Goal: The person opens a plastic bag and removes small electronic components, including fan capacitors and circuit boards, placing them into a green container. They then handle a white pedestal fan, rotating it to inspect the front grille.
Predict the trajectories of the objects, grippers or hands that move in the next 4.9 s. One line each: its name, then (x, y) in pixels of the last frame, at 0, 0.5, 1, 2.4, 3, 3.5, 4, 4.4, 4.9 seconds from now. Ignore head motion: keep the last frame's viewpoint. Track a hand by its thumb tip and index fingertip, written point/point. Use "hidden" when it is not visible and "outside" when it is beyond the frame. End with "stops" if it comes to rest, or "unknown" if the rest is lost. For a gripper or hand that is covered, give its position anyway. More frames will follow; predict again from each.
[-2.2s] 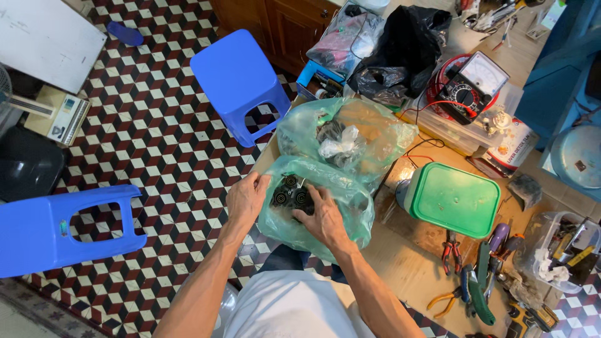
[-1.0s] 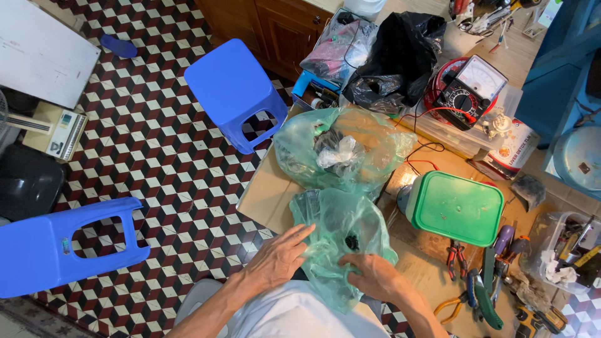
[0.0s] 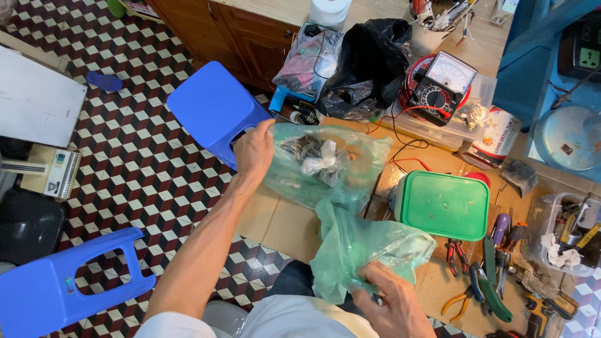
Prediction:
green plastic bag of dark small parts: (364, 252) (368, 250) (368, 250) (361, 233) (350, 144) (364, 152) stops
green plastic bag with white scraps and parts: (324, 164) (317, 153) (310, 164) (267, 204) (274, 212) (296, 229) (302, 192) (281, 194) (286, 133)
left hand: (271, 132)/(271, 121) (278, 144)/(269, 142) (269, 154)/(247, 146) (267, 214)/(262, 211) (266, 224)/(263, 214) (317, 291)/(322, 281) (323, 227)/(294, 181) (292, 195)/(283, 186) (301, 148)/(296, 125)
right hand: (356, 293)/(358, 279) (341, 185)/(342, 177) (356, 195)/(364, 190) (363, 248)/(363, 240) (351, 149)/(362, 137) (289, 225)/(294, 195) (312, 195)/(317, 185) (280, 207)/(280, 190) (287, 157)/(279, 139)

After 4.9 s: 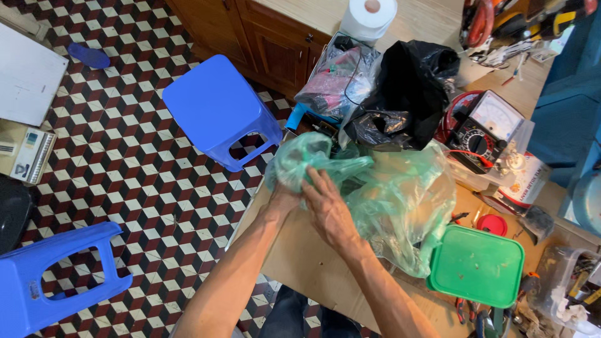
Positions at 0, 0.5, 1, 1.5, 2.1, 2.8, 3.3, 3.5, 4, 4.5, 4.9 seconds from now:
green plastic bag of dark small parts: (402, 207) (402, 207) (374, 203) (360, 234) (322, 274) outside outside outside (320, 168) (350, 180) (365, 165)
green plastic bag with white scraps and parts: (305, 164) (303, 168) (306, 175) (304, 186) stops
left hand: (317, 178)/(314, 151) (314, 198)/(313, 155) (330, 188)/(325, 161) (344, 222)/(344, 180) (336, 271)/(341, 248) outside outside outside (294, 179)/(304, 172) (352, 162)/(346, 175) (374, 166)/(369, 119)
right hand: (307, 197)/(299, 176) (325, 182)/(326, 169) (368, 200)/(381, 199) (365, 236)/(355, 229) outside outside outside outside (307, 271)/(320, 240) (331, 210)/(368, 181) (338, 183)/(373, 167)

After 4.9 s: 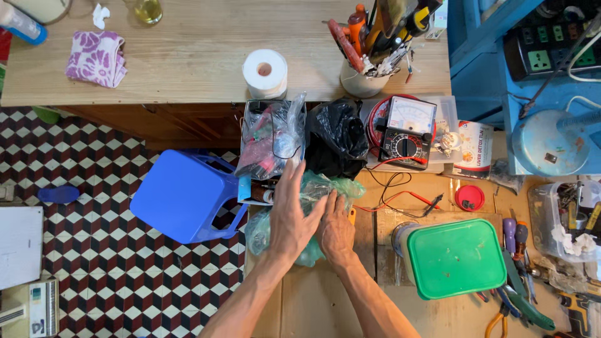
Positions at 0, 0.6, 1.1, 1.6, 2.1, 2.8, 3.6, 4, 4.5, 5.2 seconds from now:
green plastic bag of dark small parts: (324, 195) (327, 212) stops
black plastic bag: (336, 137) (333, 140) (351, 191) outside outside outside outside outside outside outside
left hand: (325, 202)/(301, 165) (334, 176)/(330, 163) (338, 164)/(326, 159) (345, 329)/(345, 318) outside outside outside/(383, 330) outside/(381, 324) outside/(374, 331) outside
right hand: (313, 217)/(336, 189) (353, 307)/(375, 276) (375, 311)/(390, 284) outside outside outside outside outside outside outside

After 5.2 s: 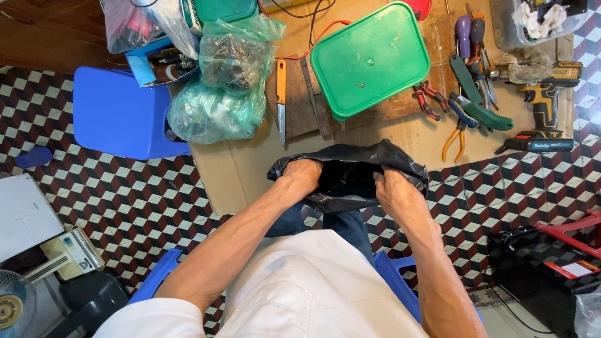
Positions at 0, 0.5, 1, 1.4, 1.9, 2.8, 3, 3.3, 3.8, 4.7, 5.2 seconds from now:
black plastic bag: (347, 175) (350, 171) (357, 171) (355, 151) (277, 124) (189, 80) (190, 76) (195, 76) (203, 77) hidden hidden
left hand: (315, 180)/(315, 174) (259, 164)/(264, 145) (304, 198)/(291, 152) (323, 195)/(309, 142) (275, 137)/(271, 124) (210, 110)/(187, 75) (200, 101)/(194, 70) (206, 90)/(203, 74) (207, 99)/(198, 75) (462, 324)/(460, 335) outside
right hand: (375, 176)/(381, 170) (451, 194)/(464, 170) (396, 195)/(417, 162) (364, 173)/(368, 152) (341, 159)/(331, 136) (210, 83)/(202, 66) (205, 75)/(195, 59) (214, 85)/(200, 58) (250, 138)/(233, 110) outside/(494, 337) outside

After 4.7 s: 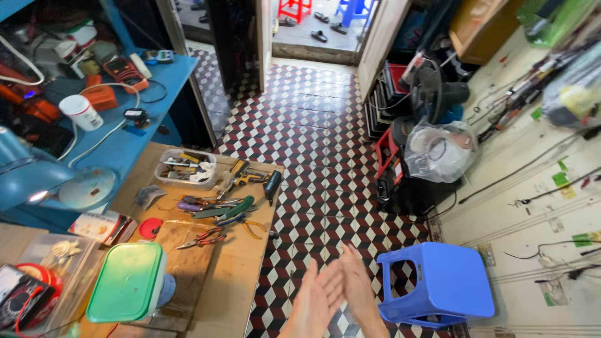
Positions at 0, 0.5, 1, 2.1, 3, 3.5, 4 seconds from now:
left hand: (314, 264)/(341, 268) outside outside outside outside outside outside
right hand: (346, 261)/(346, 245) outside outside outside outside outside outside

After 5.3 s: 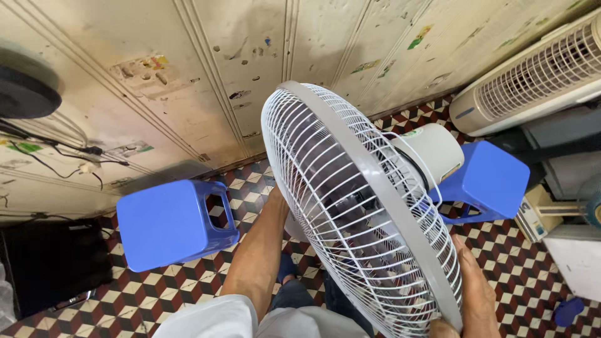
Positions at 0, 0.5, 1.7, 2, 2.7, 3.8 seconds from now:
white pedestal fan: (385, 192) (362, 190) (349, 213) (343, 205) (339, 199) (382, 181)
white front fan grille: (333, 216) (311, 218) (301, 254) (297, 239) (295, 238) (229, 260)
left hand: (296, 145)/(307, 141) (296, 145)/(306, 140) (272, 154)/(277, 136) (258, 145)/(269, 140) (233, 147)/(250, 146) (172, 195)/(217, 204)
right hand: (446, 293)/(466, 249) (398, 305)/(427, 247) outside/(433, 332) (393, 307)/(377, 272) (366, 297)/(361, 277) (294, 333)/(300, 307)

